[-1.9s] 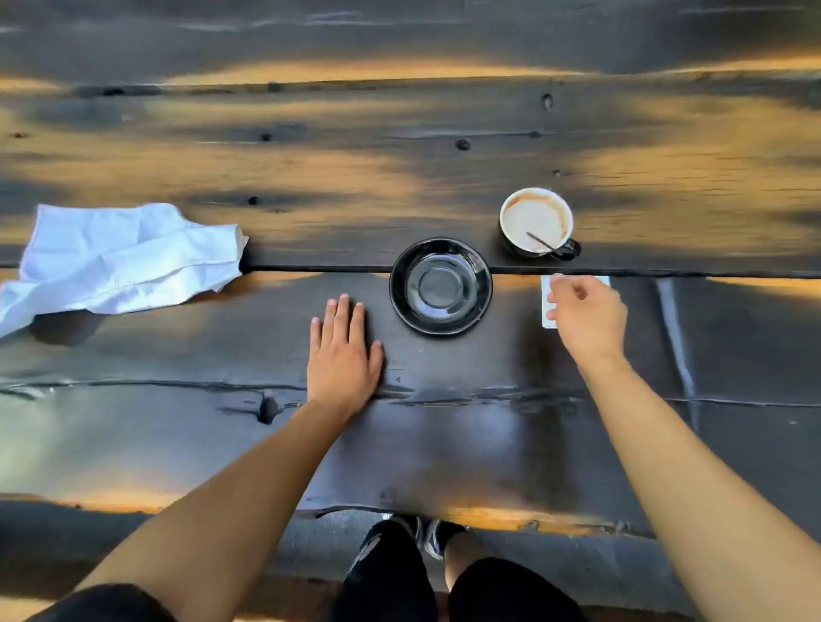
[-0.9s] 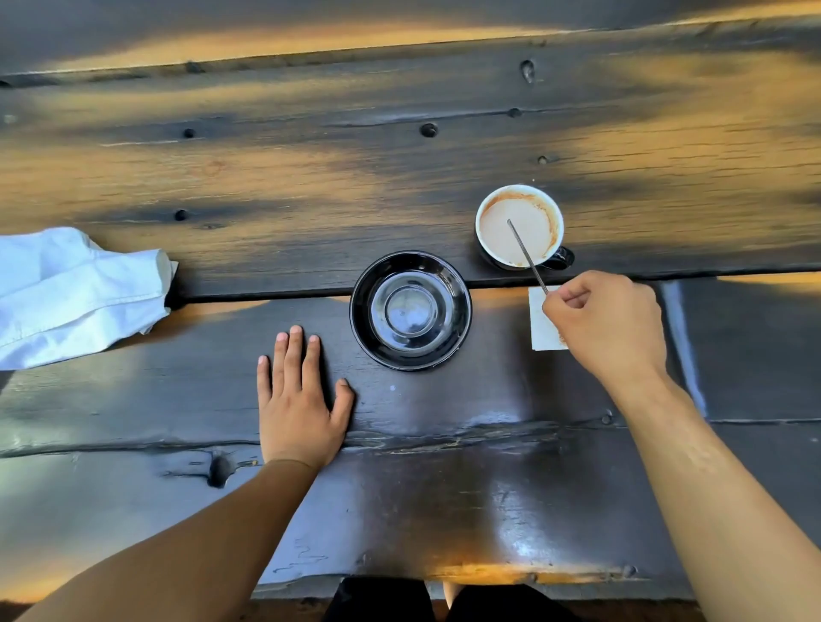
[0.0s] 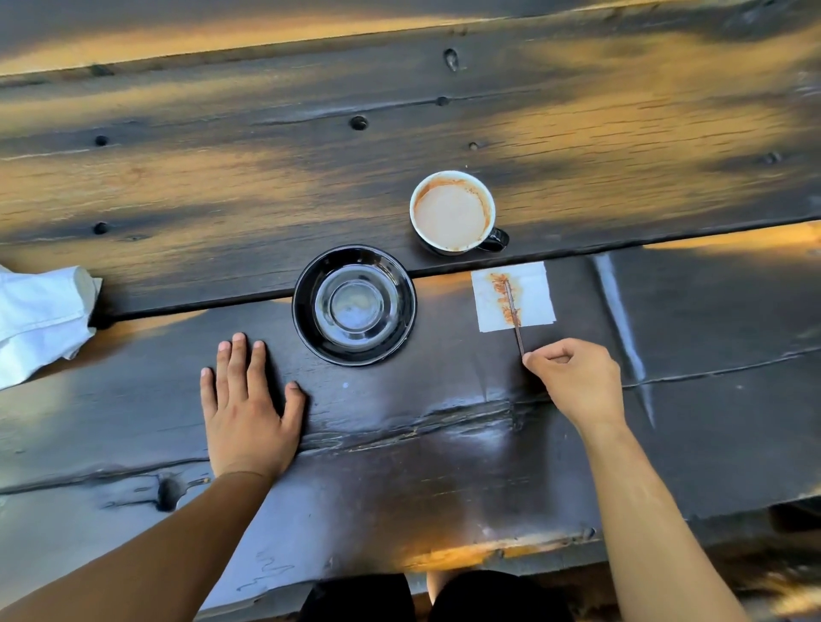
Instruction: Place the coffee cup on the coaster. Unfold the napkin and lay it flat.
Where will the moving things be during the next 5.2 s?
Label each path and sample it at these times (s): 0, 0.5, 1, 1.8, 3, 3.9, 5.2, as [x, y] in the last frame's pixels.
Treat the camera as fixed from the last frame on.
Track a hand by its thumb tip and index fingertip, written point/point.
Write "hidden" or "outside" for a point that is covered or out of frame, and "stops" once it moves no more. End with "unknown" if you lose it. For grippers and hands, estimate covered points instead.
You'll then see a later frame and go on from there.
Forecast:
black coffee cup: [453, 213] [458, 214] [437, 219] [353, 287] [345, 294] [352, 293] [352, 297]
left hand: [285, 384]/[251, 347] [289, 383]/[254, 345] [287, 384]/[251, 346] [288, 382]/[252, 344] [287, 382]/[251, 344] [289, 383]/[252, 344] [300, 505]/[270, 452]
right hand: [530, 350]/[528, 360] [506, 221]/[490, 240] [484, 229]/[480, 260] [405, 277]/[420, 310] [396, 274]/[397, 305] [405, 277]/[404, 297] [445, 474]/[441, 413]

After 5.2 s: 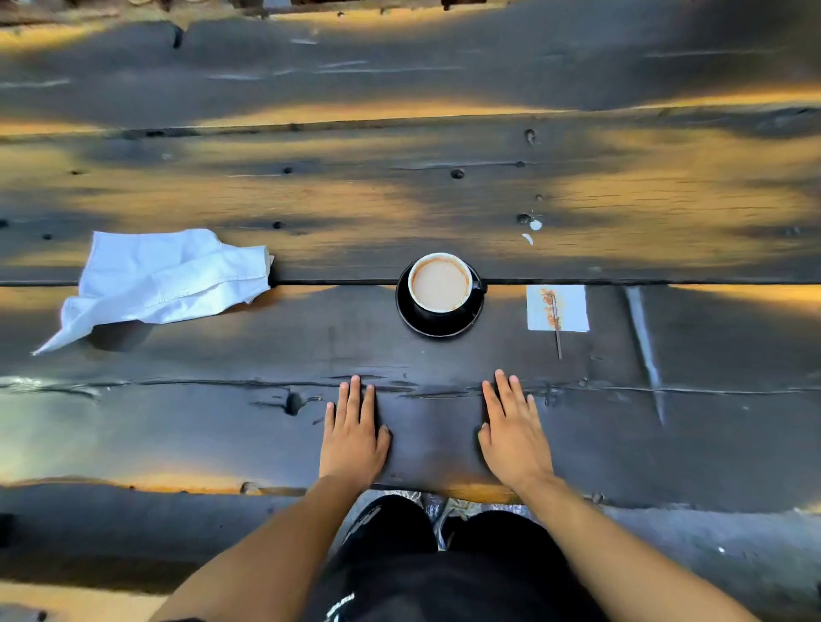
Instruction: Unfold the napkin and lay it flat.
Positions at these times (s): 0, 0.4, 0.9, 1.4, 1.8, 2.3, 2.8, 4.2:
left hand: [381, 427]/[365, 388] [373, 482]/[364, 455] [345, 532]/[341, 536] [279, 508]/[277, 518] [188, 478]/[191, 489] [137, 455]/[130, 471] [89, 377]/[86, 395] [52, 338]/[61, 345]
right hand: [489, 425]/[491, 381] [506, 477]/[498, 430] [495, 501]/[493, 493] [421, 506]/[419, 512] [330, 494]/[327, 506] [262, 444]/[261, 457] [213, 388]/[210, 400] [257, 281]/[255, 288]

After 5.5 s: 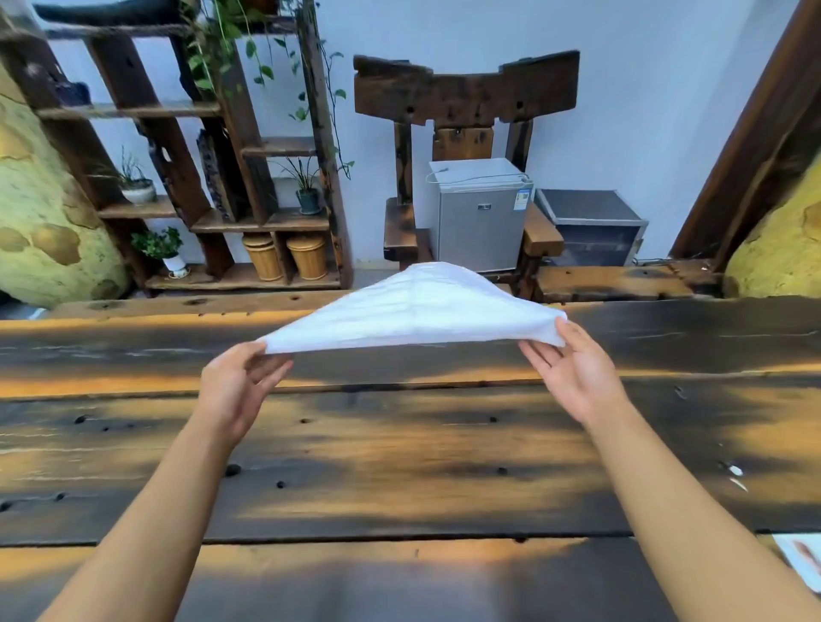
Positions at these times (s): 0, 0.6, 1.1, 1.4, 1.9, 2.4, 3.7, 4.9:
white cloth napkin: [417, 312] [419, 541] [420, 567] stops
left hand: [267, 347]/[271, 344] outside outside outside [325, 532]/[320, 507] [335, 492]/[332, 468] stops
right hand: [552, 320]/[543, 316] outside/[538, 617] outside outside [373, 527]/[379, 503] [342, 490]/[350, 468] [358, 485]/[367, 462] [365, 501]/[369, 474]

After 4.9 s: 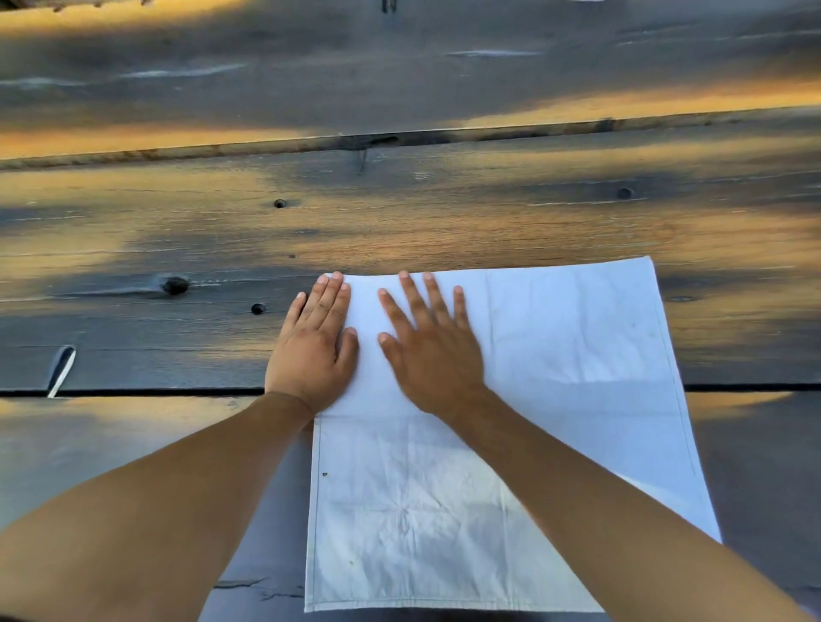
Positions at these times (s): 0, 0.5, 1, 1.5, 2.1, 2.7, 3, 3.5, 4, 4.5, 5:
left hand: [348, 327]/[342, 283] [351, 327]/[341, 283] [343, 360]/[335, 314] [357, 433]/[346, 381] [359, 432]/[347, 379] [355, 431]/[347, 379] [355, 430]/[347, 378] [356, 432]/[350, 380] [372, 442]/[348, 380] [351, 521]/[335, 460] [359, 526]/[337, 457]
right hand: [399, 334]/[403, 291] [575, 328]/[596, 284] [504, 341]/[520, 298] [408, 427]/[407, 373] [537, 392]/[550, 347] [477, 416]/[483, 364] [586, 409]/[603, 358] [391, 431]/[393, 379] [606, 423]/[618, 374] [376, 526]/[381, 460] [619, 518]/[635, 460]

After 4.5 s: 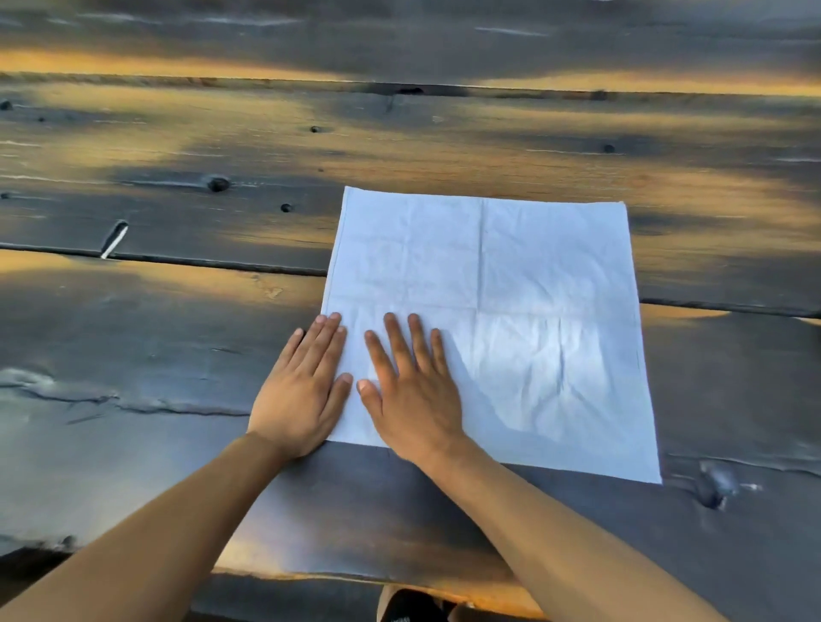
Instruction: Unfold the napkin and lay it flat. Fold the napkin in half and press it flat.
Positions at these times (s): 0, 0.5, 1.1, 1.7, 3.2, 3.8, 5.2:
white cloth napkin: [478, 323] [478, 323] [478, 323] [478, 323] [486, 281] [481, 264] [480, 261]
left hand: [345, 372]/[337, 328] [351, 377]/[340, 324] [345, 378]/[340, 325] [348, 400]/[336, 331] [289, 257]/[290, 283] [334, 180]/[332, 199] [364, 235]/[361, 208]
right hand: [366, 379]/[376, 332] [573, 392]/[593, 355] [424, 380]/[431, 334] [591, 411]/[597, 383] [706, 310]/[700, 317] [654, 218]/[643, 223] [371, 230]/[374, 207]

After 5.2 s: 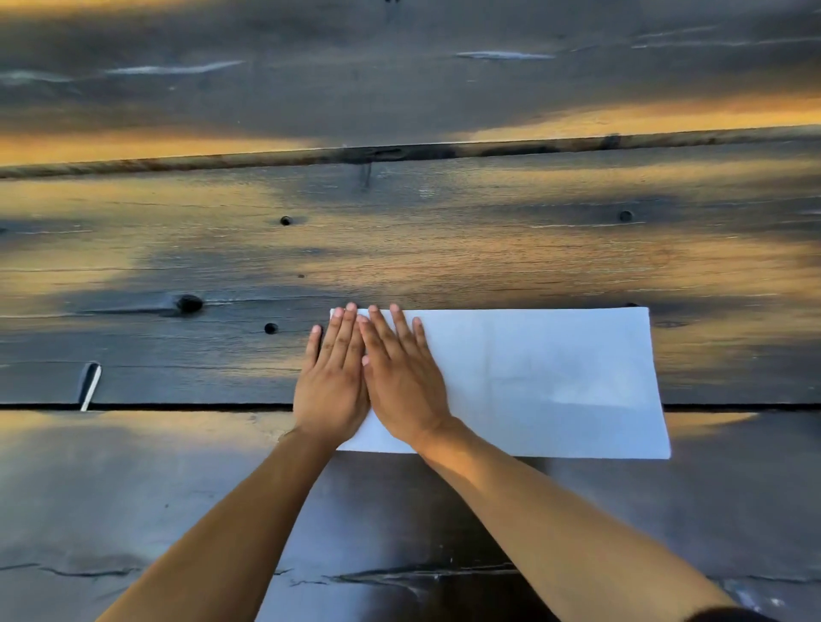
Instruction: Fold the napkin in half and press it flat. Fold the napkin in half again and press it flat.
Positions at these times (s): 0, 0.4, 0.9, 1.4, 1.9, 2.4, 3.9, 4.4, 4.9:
white cloth napkin: [490, 382] [490, 382] [490, 382] [490, 382] [490, 382] [490, 382] [490, 382] [490, 398] [459, 511]
left hand: [363, 359]/[353, 319] [366, 358]/[354, 317] [365, 356]/[355, 315] [365, 356]/[356, 314] [360, 363]/[353, 321] [367, 404]/[352, 358] [356, 404]/[342, 357] [520, 529]/[534, 492] outside
right hand: [369, 356]/[368, 319] [508, 351]/[523, 309] [454, 341]/[472, 301] [525, 356]/[536, 313] [540, 347]/[554, 308] [458, 404]/[466, 358] [618, 459]/[616, 427] [646, 488]/[645, 487] outside

